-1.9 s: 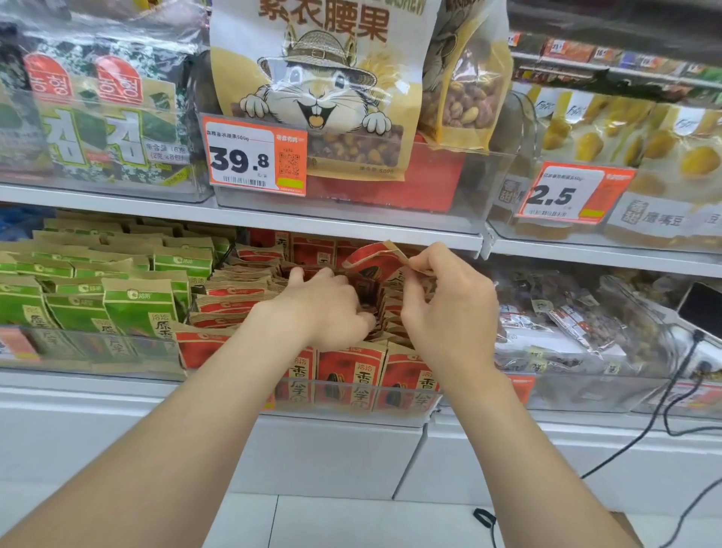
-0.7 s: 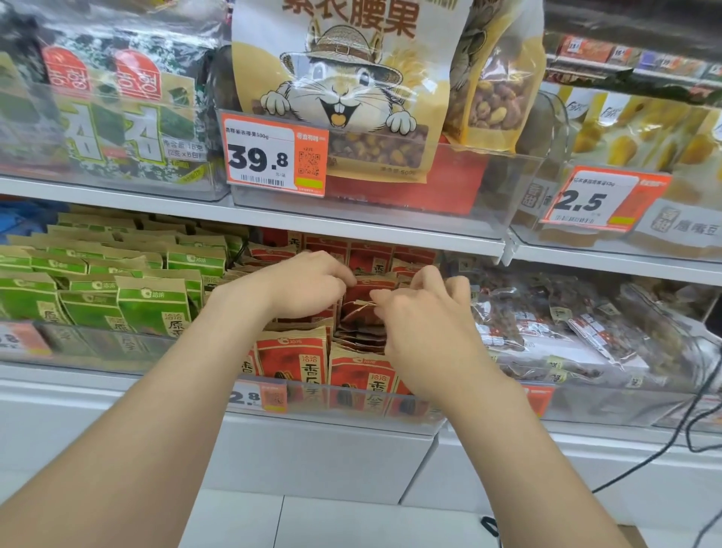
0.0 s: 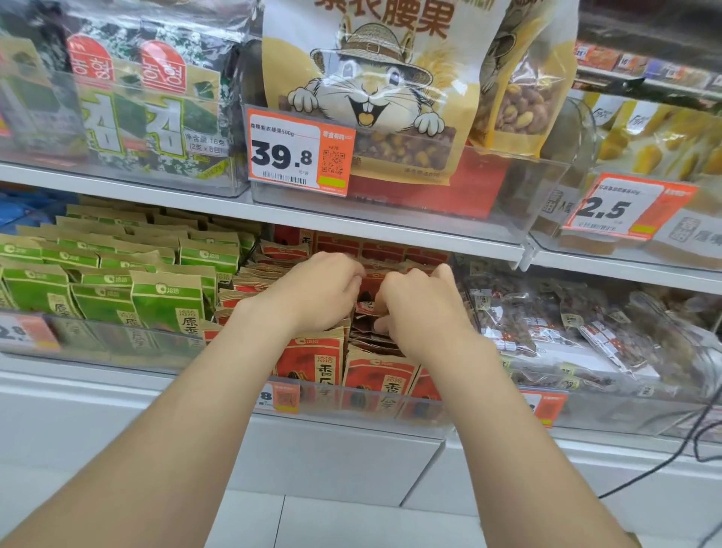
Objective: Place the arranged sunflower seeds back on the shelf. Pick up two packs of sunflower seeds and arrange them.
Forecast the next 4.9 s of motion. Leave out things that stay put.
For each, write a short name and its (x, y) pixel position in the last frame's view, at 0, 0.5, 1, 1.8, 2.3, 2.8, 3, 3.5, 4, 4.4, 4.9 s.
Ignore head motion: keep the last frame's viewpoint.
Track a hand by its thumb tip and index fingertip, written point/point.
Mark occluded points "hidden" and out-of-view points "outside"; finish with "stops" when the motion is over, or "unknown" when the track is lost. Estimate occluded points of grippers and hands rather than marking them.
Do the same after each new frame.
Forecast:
red and tan sunflower seed pack: hidden (374, 296) (374, 297) (391, 288) (398, 286) (413, 358) (408, 380) (385, 351) (434, 306) (431, 305) (431, 320)
left hand: (353, 274)/(359, 282) (346, 279)/(356, 281) (328, 284)/(357, 264) (352, 275)/(373, 271) (344, 255)/(344, 260) (401, 294)/(409, 317) (422, 302)/(413, 323) (369, 272)/(388, 298) (426, 327)/(416, 390) (410, 331)/(412, 377) (381, 324)/(425, 332)
right hand: (376, 313)/(382, 302) (391, 316)/(379, 290) (399, 294)/(380, 278) (408, 308)/(394, 301) (424, 292)/(419, 261) (441, 305)/(410, 291) (430, 307)/(408, 295) (383, 366)/(395, 331) (444, 299)/(426, 367) (439, 305)/(406, 357) (372, 378)/(451, 330)

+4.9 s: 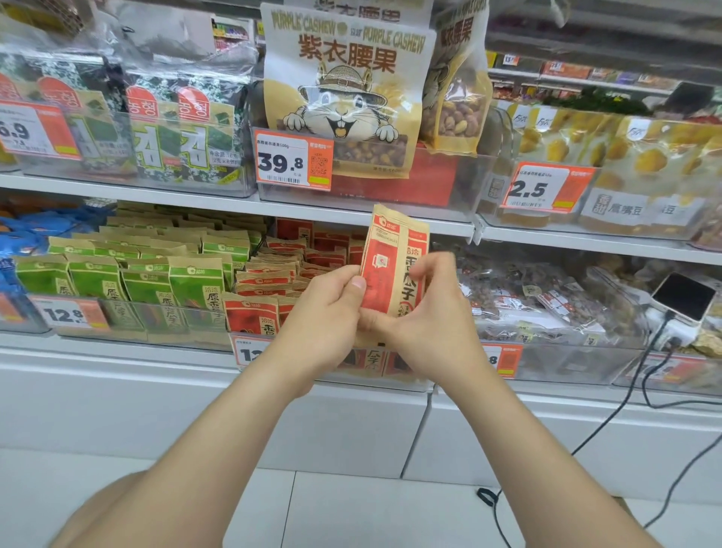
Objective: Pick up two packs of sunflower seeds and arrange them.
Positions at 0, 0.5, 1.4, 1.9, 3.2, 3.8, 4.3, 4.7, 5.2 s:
red and tan sunflower seed pack: (391, 271) (367, 326) (358, 322) (359, 323) (385, 265) (372, 256) (389, 272) (402, 304) (410, 295)
left hand: (356, 276)/(389, 282) (366, 281)/(359, 258) (345, 257)/(348, 269) (355, 260)/(360, 279) (382, 277)/(380, 310) (359, 270)/(359, 296) (354, 265)/(379, 259) (369, 297)/(382, 306) (352, 259)/(361, 266)
right hand: (350, 312)/(407, 278) (381, 281)/(365, 284) (378, 285)/(361, 299) (366, 291)/(358, 281) (389, 257)/(386, 292) (374, 292)/(384, 279) (373, 284)/(428, 240) (418, 266)/(443, 237) (427, 263)/(423, 271)

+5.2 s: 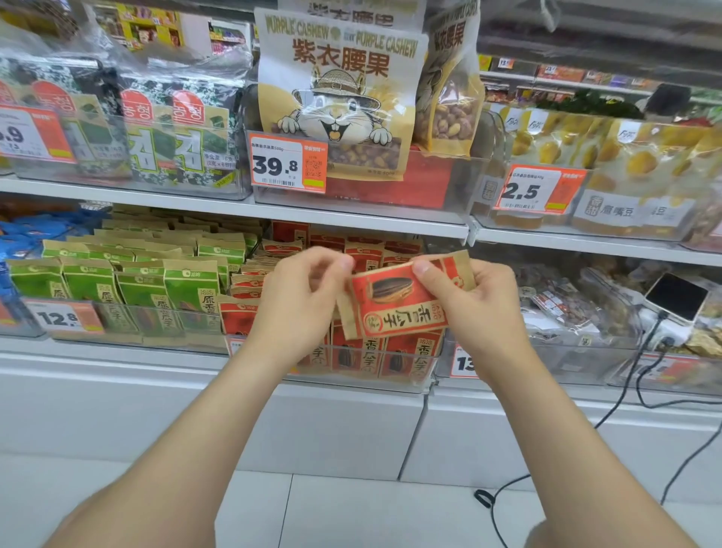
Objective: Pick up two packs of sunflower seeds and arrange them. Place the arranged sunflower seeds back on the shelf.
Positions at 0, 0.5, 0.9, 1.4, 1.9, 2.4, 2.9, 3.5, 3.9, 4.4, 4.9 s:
red and tan sunflower seed pack: (404, 296) (386, 254) (361, 275) (360, 293) hidden hidden hidden hidden hidden hidden hidden
red and tan sunflower seed pack: hidden hidden hidden hidden hidden (351, 267) (353, 261) (357, 251) (352, 263) (358, 294) (364, 336)
left hand: (347, 261)/(355, 268) (327, 279)/(334, 270) (334, 290)/(348, 291) (336, 287)/(328, 308) (335, 286)/(321, 311) (334, 287)/(319, 315) (332, 286)/(318, 314) (327, 273)/(328, 253) (331, 240)/(333, 243) (330, 242)/(326, 229) (379, 255)/(379, 290)
right hand: (421, 264)/(416, 272) (410, 262)/(394, 233) (382, 268)/(364, 253) (361, 288)/(358, 269) (372, 270)/(358, 262) (363, 261)/(367, 275) (344, 252)/(357, 284) (388, 254)/(371, 255) (378, 262)/(392, 228) (381, 248)/(379, 248) (384, 271)/(385, 303)

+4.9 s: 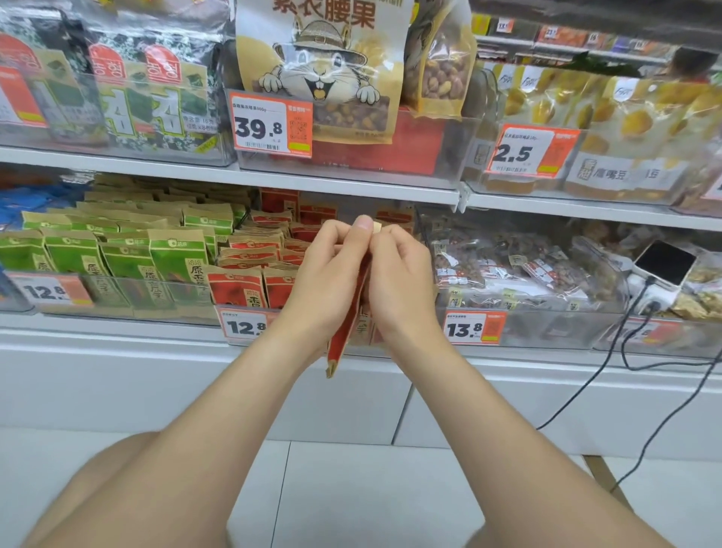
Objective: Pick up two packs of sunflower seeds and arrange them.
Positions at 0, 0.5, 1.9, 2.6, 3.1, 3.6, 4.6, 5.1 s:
red and tan sunflower seed pack: (352, 299) (354, 295) (371, 235) (354, 268) (353, 302) (347, 311) (361, 251) (362, 247)
left hand: (366, 217)/(367, 254) (347, 230)/(360, 256) (348, 239)/(355, 271) (330, 246)/(360, 255) (370, 262)/(338, 254) (345, 250)/(344, 263) (366, 290)/(340, 261) (359, 288)/(342, 250)
right hand: (372, 234)/(373, 266) (361, 244)/(367, 262) (378, 256)/(371, 269) (381, 246)/(378, 245) (380, 259)/(377, 284) (380, 264)/(370, 282) (367, 272)/(369, 246) (364, 261)/(373, 237)

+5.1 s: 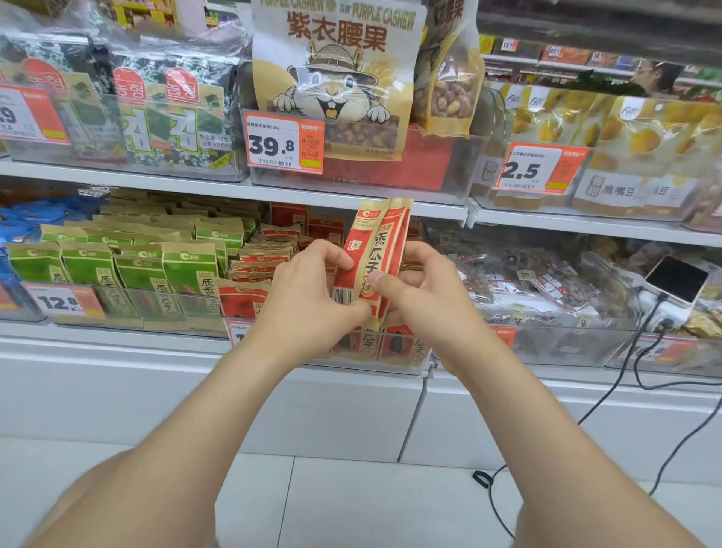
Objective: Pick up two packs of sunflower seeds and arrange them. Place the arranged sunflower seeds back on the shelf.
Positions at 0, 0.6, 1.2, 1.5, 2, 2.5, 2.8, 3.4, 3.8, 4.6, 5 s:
red and tan sunflower seed pack: (371, 262) (370, 264) (352, 249) (358, 245) (335, 297) (345, 327) (334, 328) (341, 316) (340, 315) (365, 245) (350, 257)
left hand: (368, 303)/(351, 265) (359, 294)/(349, 272) (355, 258)/(351, 287) (356, 257)/(352, 288) (350, 250)/(328, 262) (358, 266)/(352, 287) (355, 269)/(354, 289) (345, 253)/(352, 256) (342, 254)/(346, 258) (317, 261)/(328, 262) (320, 262)/(324, 282)
right hand: (373, 276)/(382, 252) (374, 270)/(365, 262) (364, 291)/(365, 278) (369, 292)/(367, 278) (352, 350)/(342, 298) (372, 274)/(359, 282) (367, 278)/(361, 286) (388, 268)/(383, 287) (359, 298)/(366, 272) (386, 235)/(366, 227) (365, 247)/(345, 239)

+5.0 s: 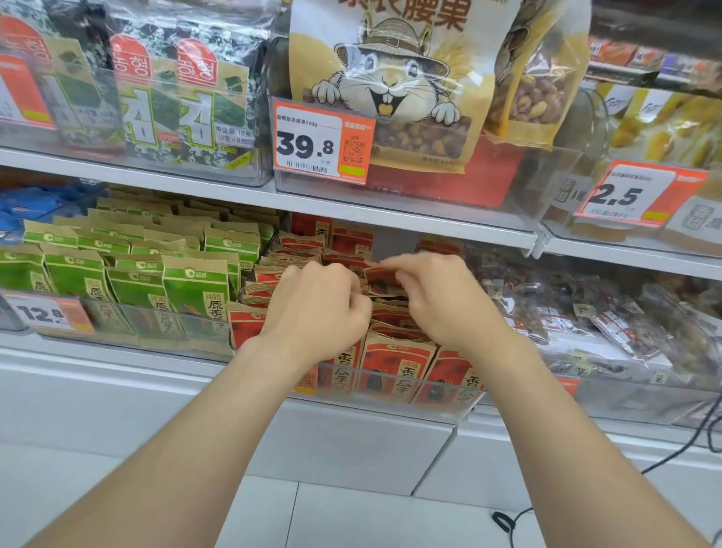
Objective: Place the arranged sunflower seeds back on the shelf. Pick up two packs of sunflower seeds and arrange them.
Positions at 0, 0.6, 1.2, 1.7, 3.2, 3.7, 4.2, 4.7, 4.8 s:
red and tan sunflower seed pack: hidden hidden hidden (426, 257) (391, 305) (425, 336) (422, 352) (426, 344) (440, 345)
left hand: (353, 291)/(357, 314) (353, 291)/(348, 320) (353, 289)/(357, 311) (369, 295)/(376, 295) (367, 256)/(347, 242) (414, 278)/(414, 296) (422, 293)/(425, 304) (433, 285)/(424, 309) (458, 316)/(432, 321)
right hand: (406, 273)/(382, 260) (395, 279)/(401, 276) (382, 256)/(398, 288) (470, 296)/(449, 279) (443, 273)/(430, 274) (441, 288)/(426, 299) (436, 300)/(420, 321) (446, 331)/(435, 354) (467, 337)/(450, 351)

